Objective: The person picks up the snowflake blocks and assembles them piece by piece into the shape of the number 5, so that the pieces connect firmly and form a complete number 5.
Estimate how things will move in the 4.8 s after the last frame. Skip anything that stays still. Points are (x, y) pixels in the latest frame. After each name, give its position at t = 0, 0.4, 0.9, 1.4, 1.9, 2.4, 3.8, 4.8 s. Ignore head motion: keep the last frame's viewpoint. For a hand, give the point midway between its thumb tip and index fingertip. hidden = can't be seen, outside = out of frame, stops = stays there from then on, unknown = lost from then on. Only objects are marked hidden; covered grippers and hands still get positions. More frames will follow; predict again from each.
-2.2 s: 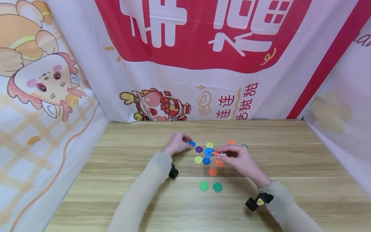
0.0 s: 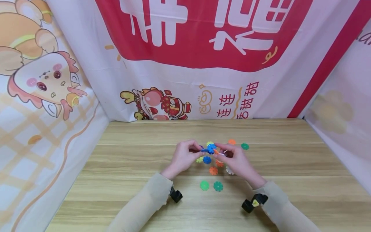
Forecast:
multicolored snowflake block chain: (220, 153) (219, 154) (219, 157) (216, 160) (218, 160) (217, 163) (217, 163) (222, 162)
blue snowflake block: (204, 150) (204, 149) (204, 148) (203, 147) (205, 149) (207, 151) (209, 150) (212, 149)
left hand: (201, 151) (201, 150) (201, 149) (201, 148) (202, 150) (204, 151) (202, 151) (197, 158)
right hand: (211, 150) (210, 149) (210, 148) (209, 146) (212, 146) (213, 147) (215, 148) (219, 146)

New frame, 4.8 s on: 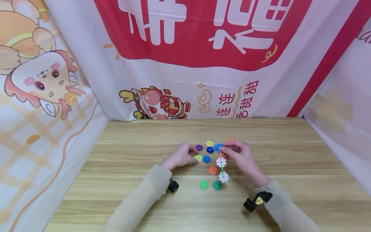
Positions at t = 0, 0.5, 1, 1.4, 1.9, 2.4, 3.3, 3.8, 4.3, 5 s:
yellow snowflake block: (198, 158) (197, 158) (198, 158) (199, 155) (202, 152) (204, 153) (204, 151) (205, 150) (206, 150) (209, 151)
left hand: (196, 158) (196, 158) (195, 157) (196, 152) (197, 150) (199, 150) (199, 148) (201, 147) (201, 146) (204, 145)

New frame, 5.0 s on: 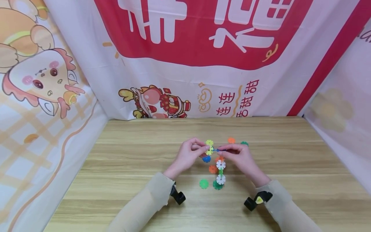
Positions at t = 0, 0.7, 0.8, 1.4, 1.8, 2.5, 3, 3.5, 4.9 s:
purple snowflake block: (199, 146) (199, 146) (199, 146) (200, 146) (202, 146) (200, 144) (199, 147) (200, 150) (203, 153)
left hand: (204, 145) (200, 139) (199, 141) (197, 146) (198, 146) (197, 146) (196, 148) (198, 152) (201, 154)

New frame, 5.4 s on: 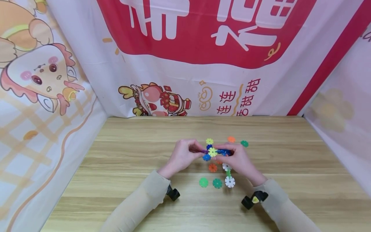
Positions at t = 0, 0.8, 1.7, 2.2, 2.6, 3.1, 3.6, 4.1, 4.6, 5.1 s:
multicolored snowflake block chain: (227, 167) (227, 168) (228, 169) (229, 169) (232, 169) (233, 169) stops
blue snowflake block: (220, 151) (220, 153) (221, 154) (223, 154) (225, 154) (226, 154) stops
yellow snowflake block: (213, 152) (213, 155) (214, 155) (216, 155) (218, 155) (219, 154) stops
purple snowflake block: (205, 152) (206, 155) (207, 155) (208, 155) (210, 155) (212, 154) stops
left hand: (202, 153) (203, 156) (205, 155) (205, 154) (201, 141) (207, 134) (208, 138) stops

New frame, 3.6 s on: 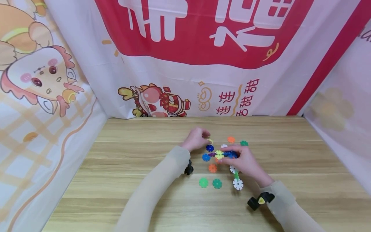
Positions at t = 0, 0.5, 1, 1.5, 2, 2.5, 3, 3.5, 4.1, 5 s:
yellow snowflake block: (210, 141) (210, 141) (209, 141) (209, 142) (207, 146) (206, 150) (206, 152) (206, 153) (206, 154) (208, 155)
left hand: (208, 139) (207, 141) (207, 141) (207, 141) (204, 144) (203, 147) (204, 149) (204, 150) (204, 151) (207, 152)

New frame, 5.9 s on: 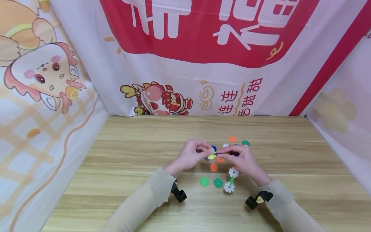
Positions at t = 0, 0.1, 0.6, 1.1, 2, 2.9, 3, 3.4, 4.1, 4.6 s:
multicolored snowflake block chain: (234, 172) (234, 172) (235, 169) (232, 154) (227, 137) (215, 126) (214, 125) (210, 124) (211, 126) (213, 131)
blue snowflake block: hidden hidden hidden (224, 142) (213, 137) (202, 127) (201, 126) (197, 126) (199, 128) (201, 130)
yellow snowflake block: hidden hidden (224, 152) (217, 144) (210, 142) (201, 132) (200, 132) (197, 132) (198, 134) (200, 135)
purple snowflake block: (217, 153) (218, 153) (217, 153) (211, 145) (207, 148) (200, 139) (200, 138) (197, 138) (198, 139) (200, 141)
yellow snowflake block: (212, 154) (212, 153) (210, 154) (205, 147) (205, 154) (199, 145) (199, 145) (197, 144) (198, 146) (200, 146)
orange snowflake block: (220, 160) (220, 160) (220, 160) (220, 160) (220, 160) (220, 160) (220, 160) (221, 161) (214, 149) (208, 146)
left hand: (209, 151) (210, 151) (208, 150) (202, 143) (205, 155) (199, 146) (198, 145) (196, 144) (197, 146) (199, 146)
right hand: (216, 154) (216, 154) (217, 151) (222, 151) (222, 136) (222, 143) (221, 149) (218, 161) (212, 149) (206, 146)

